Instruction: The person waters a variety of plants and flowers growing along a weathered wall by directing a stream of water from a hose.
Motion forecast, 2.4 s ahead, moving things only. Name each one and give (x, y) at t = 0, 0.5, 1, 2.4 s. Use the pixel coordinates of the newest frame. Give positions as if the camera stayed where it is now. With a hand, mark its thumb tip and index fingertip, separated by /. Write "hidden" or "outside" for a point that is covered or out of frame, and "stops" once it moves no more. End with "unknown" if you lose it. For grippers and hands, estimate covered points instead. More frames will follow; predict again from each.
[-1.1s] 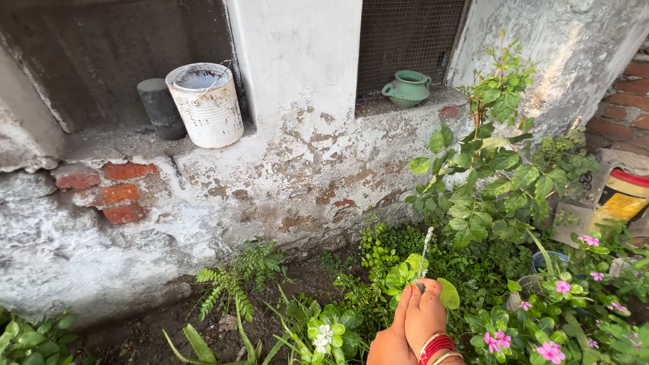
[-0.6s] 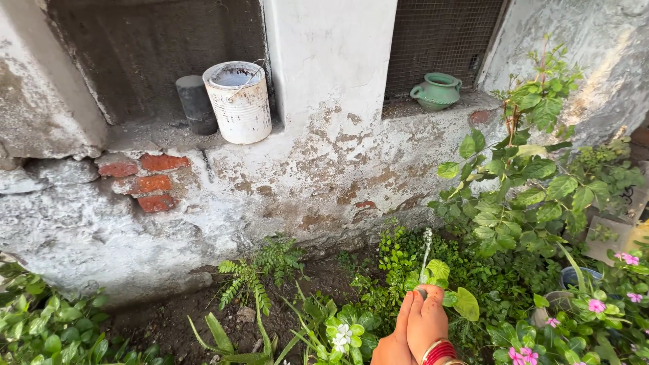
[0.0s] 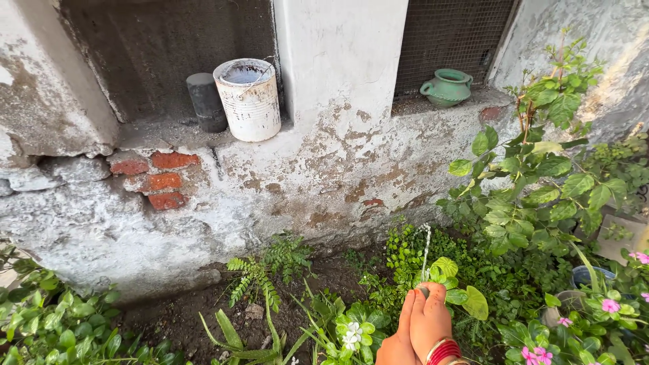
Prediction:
garden hose: (424, 291) (416, 291) (401, 283) (401, 319)
left hand: (435, 342)/(403, 292) (427, 334)/(396, 291) (413, 323)/(384, 287) (407, 354)/(386, 315)
right hand: (418, 291)/(425, 288) (412, 291)/(417, 286) (399, 287)/(403, 282) (400, 319)/(405, 319)

